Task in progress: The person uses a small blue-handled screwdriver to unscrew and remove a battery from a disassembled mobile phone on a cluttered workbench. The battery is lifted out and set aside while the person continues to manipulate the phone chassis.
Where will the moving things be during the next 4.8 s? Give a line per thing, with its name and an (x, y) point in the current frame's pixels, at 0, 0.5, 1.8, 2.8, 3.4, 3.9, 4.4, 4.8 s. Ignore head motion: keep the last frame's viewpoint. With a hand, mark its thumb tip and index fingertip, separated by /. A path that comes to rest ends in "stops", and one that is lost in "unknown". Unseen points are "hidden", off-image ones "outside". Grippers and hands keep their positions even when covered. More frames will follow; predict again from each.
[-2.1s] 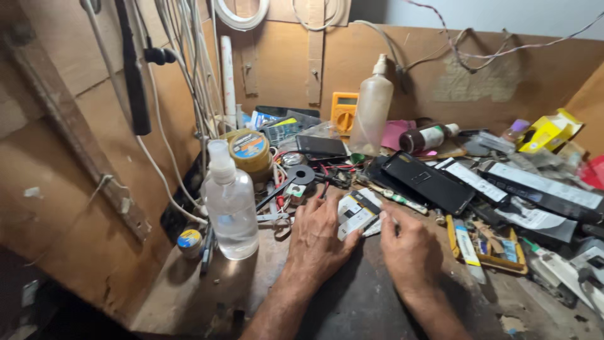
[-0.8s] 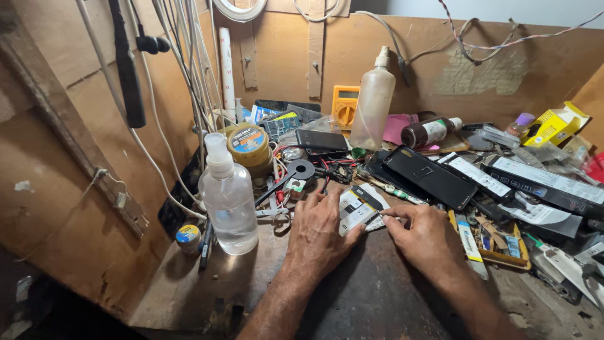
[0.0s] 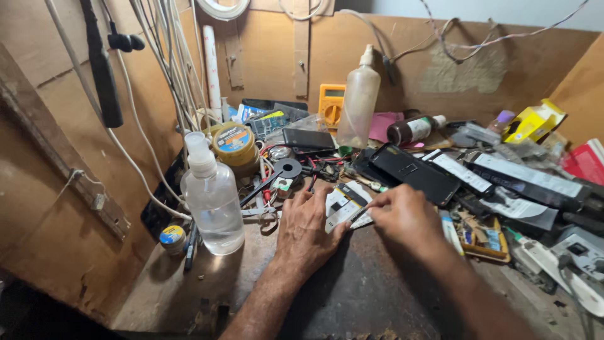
small blue-handled screwdriver: (366, 209) (374, 212) (378, 208) (398, 201) (394, 211) (429, 200) (406, 178) (401, 181)
left hand: (345, 227)/(332, 188) (344, 223)/(327, 187) (356, 218)/(328, 178) (352, 223)/(327, 186) (351, 230)/(330, 186) stops
right hand: (371, 211)/(373, 205) (366, 213)/(367, 208) (371, 201)/(373, 197) (392, 207)/(403, 183) (409, 212)/(411, 178) (405, 188)/(404, 177) (389, 187)/(427, 150) (386, 192)/(417, 152)

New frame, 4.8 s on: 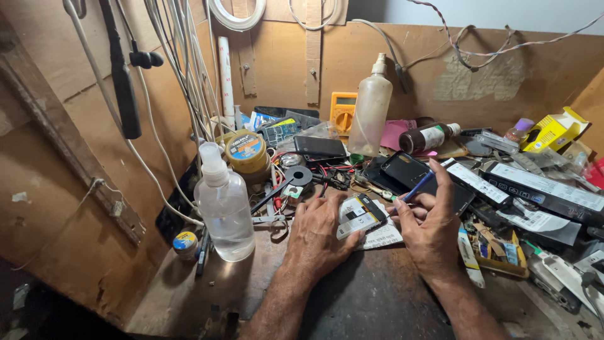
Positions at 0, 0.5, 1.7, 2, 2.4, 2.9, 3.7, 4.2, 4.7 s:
small blue-handled screwdriver: (414, 190) (400, 190) (407, 194) (404, 195) (397, 193) (402, 190) (394, 183) (388, 183) (389, 180)
right hand: (398, 201)/(432, 161) (385, 204)/(408, 163) (398, 200)/(425, 165) (395, 201)/(420, 165) (382, 204)/(403, 169) (388, 201)/(414, 162) (382, 193)/(404, 156) (378, 194)/(395, 155) (378, 190)/(393, 156)

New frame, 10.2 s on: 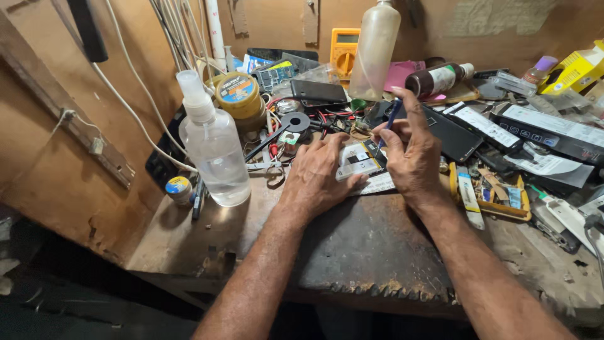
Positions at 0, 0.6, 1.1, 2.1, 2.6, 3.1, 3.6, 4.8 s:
small blue-handled screwdriver: (390, 123) (393, 124) (390, 125) (402, 124) (411, 129) (417, 127) (393, 126) (417, 123)
right hand: (380, 130)/(396, 90) (386, 133)/(402, 90) (382, 133)/(398, 93) (394, 131)/(417, 89) (402, 135)/(437, 95) (409, 132)/(447, 97) (386, 132)/(413, 94) (405, 132)/(443, 91)

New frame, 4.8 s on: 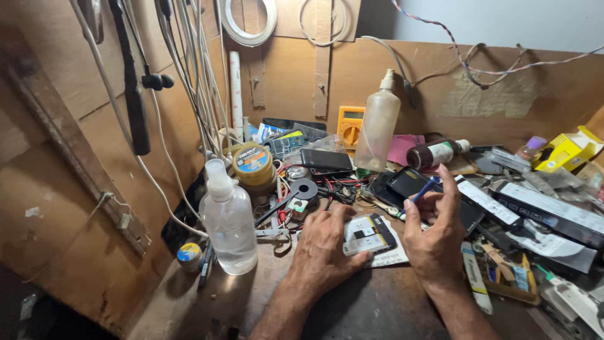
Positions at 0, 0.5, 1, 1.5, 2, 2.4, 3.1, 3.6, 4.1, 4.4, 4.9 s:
opened smartphone with white battery: (361, 236) (360, 232) (346, 241) (345, 247) (343, 251) stops
small blue-handled screwdriver: (420, 194) (413, 194) (411, 196) (416, 198) (419, 202) (419, 204) (420, 203) (401, 194) (400, 195) (399, 195) (393, 193)
left hand: (366, 255)/(352, 212) (364, 254)/(348, 203) (358, 248)/(343, 215) (354, 225)/(352, 198) (348, 225)/(350, 203) (348, 225)/(348, 204) (356, 230)/(361, 214) (357, 232)/(361, 214) (359, 232)/(365, 212) stops
right hand: (408, 201)/(443, 167) (397, 207)/(427, 172) (396, 207)/(426, 176) (400, 207)/(435, 175) (404, 209)/(439, 180) (406, 209)/(439, 181) (412, 203)/(444, 177) (392, 194)/(419, 167) (391, 196)/(417, 170) (391, 197)/(416, 170) (378, 200)/(403, 168)

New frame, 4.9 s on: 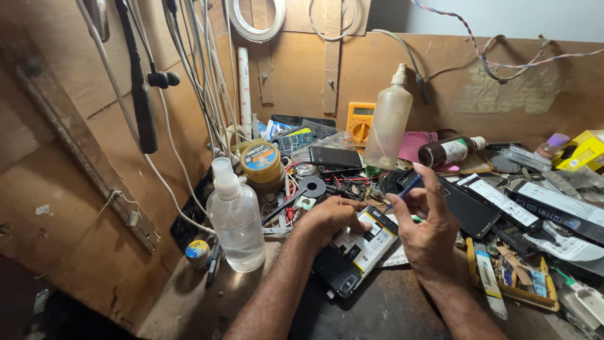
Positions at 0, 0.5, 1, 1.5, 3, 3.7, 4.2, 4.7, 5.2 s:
small blue-handled screwdriver: (406, 191) (402, 192) (405, 189) (407, 190) (402, 187) (402, 185) (406, 184) (433, 193) (443, 237)
right hand: (390, 198)/(417, 165) (389, 202)/(413, 165) (388, 198)/(415, 162) (398, 189)/(420, 159) (391, 188)/(413, 159) (391, 190)/(414, 157) (396, 190)/(419, 156) (421, 199)/(456, 162) (421, 233)/(430, 226)

